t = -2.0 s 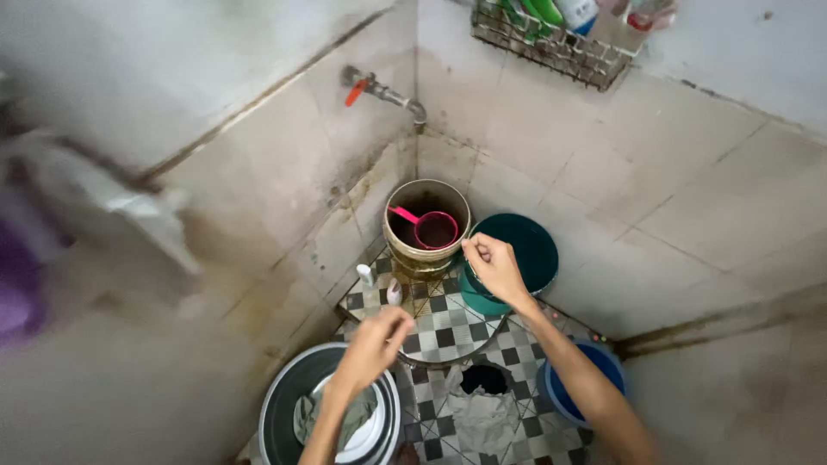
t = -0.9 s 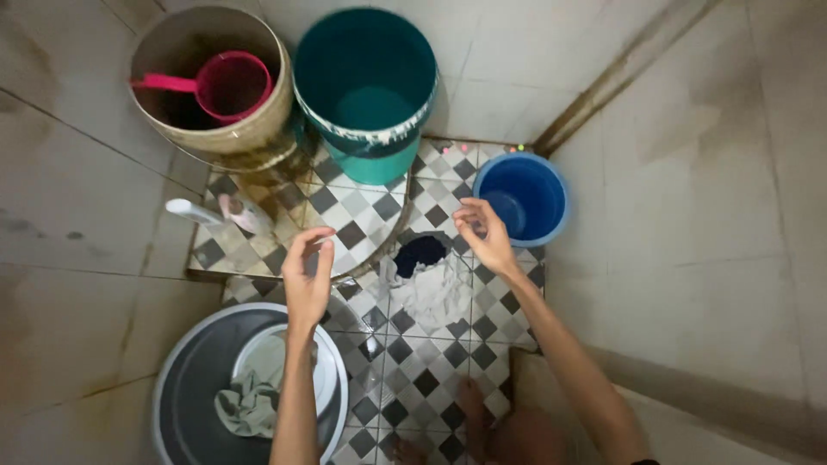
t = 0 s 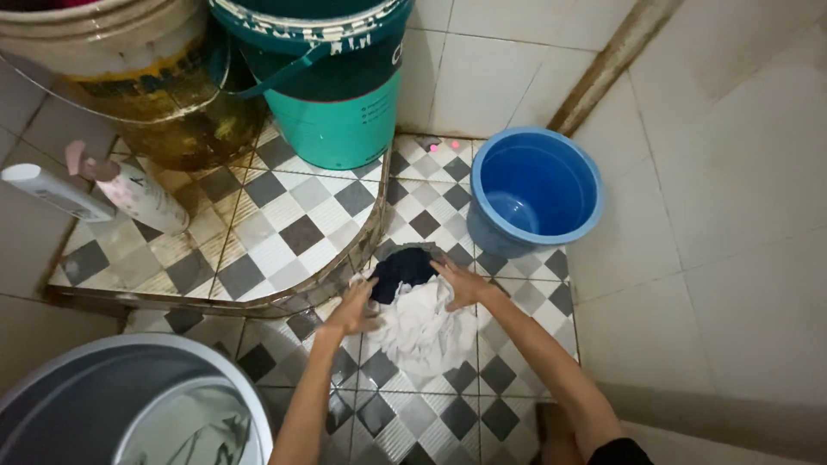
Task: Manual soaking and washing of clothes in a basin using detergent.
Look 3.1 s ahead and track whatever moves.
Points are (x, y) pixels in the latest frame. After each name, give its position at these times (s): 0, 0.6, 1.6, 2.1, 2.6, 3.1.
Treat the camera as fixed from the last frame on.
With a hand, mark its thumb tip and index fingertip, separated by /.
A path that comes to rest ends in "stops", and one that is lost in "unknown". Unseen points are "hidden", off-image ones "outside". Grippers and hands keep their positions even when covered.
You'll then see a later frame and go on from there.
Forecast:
bundle of white, navy and gray clothes: (416, 305) (414, 306) (339, 325) outside outside outside
left hand: (380, 327)/(375, 277) (390, 335)/(381, 294) (303, 353)/(298, 314) outside outside outside
right hand: (446, 312)/(430, 260) (434, 316)/(419, 279) (383, 311)/(376, 291) (78, 446)/(50, 413) outside (232, 402)/(218, 396)

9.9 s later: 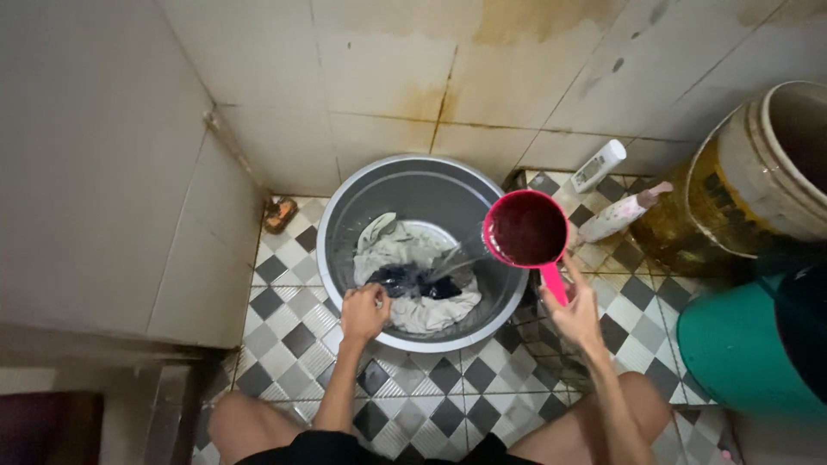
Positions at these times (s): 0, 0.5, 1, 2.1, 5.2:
pink plastic water dipper: (527, 231) (531, 229) (532, 230) (553, 171) outside
left hand: (386, 296)/(381, 297) (384, 296)/(381, 297) (382, 294)/(378, 295) (382, 294)/(378, 293) (373, 328)/(369, 322)
right hand: (544, 290)/(565, 250) (546, 286)/(568, 245) (550, 285)/(571, 240) (557, 253)/(560, 212) outside

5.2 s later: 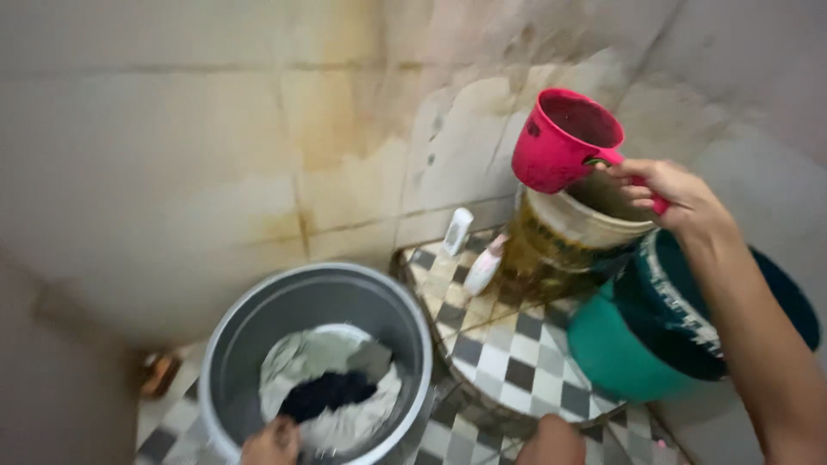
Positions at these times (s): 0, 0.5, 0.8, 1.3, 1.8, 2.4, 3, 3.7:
pink plastic water dipper: (569, 141) (435, 269) (423, 296) (429, 289) (424, 275) (415, 261) (396, 240) (597, 177)
left hand: (292, 444)/(286, 440) (286, 431)/(282, 431) (287, 434)/(283, 437) (285, 431)/(283, 433) (284, 432)/(282, 434) (284, 434)/(282, 437) (284, 434)/(281, 436) (271, 430)/(264, 424)
right hand: (618, 169)/(607, 170) (487, 303)/(479, 300) (468, 333)/(463, 323) (472, 324)/(476, 307) (467, 315)/(469, 294) (459, 309)/(461, 283) (444, 310)/(439, 284) (604, 219)/(612, 210)

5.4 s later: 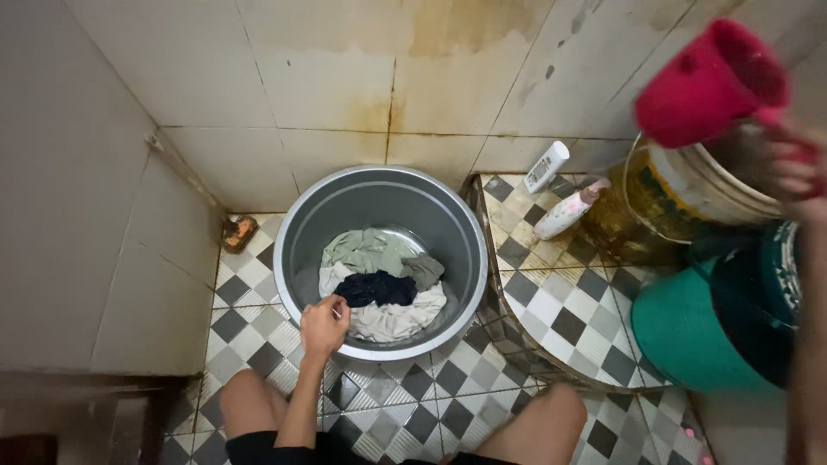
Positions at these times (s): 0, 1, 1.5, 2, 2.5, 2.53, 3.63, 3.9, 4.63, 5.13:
pink plastic water dipper: (713, 88) (484, 214) (486, 205) (476, 190) (470, 165) (468, 163) (414, 54) (628, 41) (736, 142) (723, 149)
right hand: (824, 143)/(801, 142) (527, 253)/(524, 251) (526, 248)/(531, 236) (513, 236)/(521, 220) (501, 217)/(512, 197) (500, 215)/(511, 195) (476, 151)/(476, 121) (613, 152)/(628, 135) (745, 182)/(760, 171) (732, 159)/(731, 167)

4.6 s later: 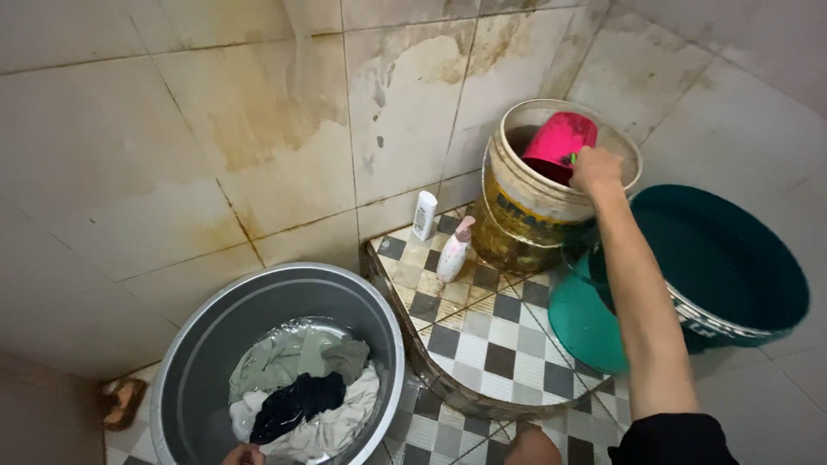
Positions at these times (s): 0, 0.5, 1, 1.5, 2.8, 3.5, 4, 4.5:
pink plastic water dipper: (560, 146) (556, 152) (582, 123) hidden (326, 323) (288, 307) (286, 258) (333, 230)
left hand: (267, 437)/(263, 428) (261, 446)/(257, 444) (258, 446)/(255, 446) (265, 444)/(261, 445) (272, 445)/(267, 450) stops
right hand: (579, 176)/(585, 164) (566, 158)/(569, 164) (630, 120)/(616, 126) unknown

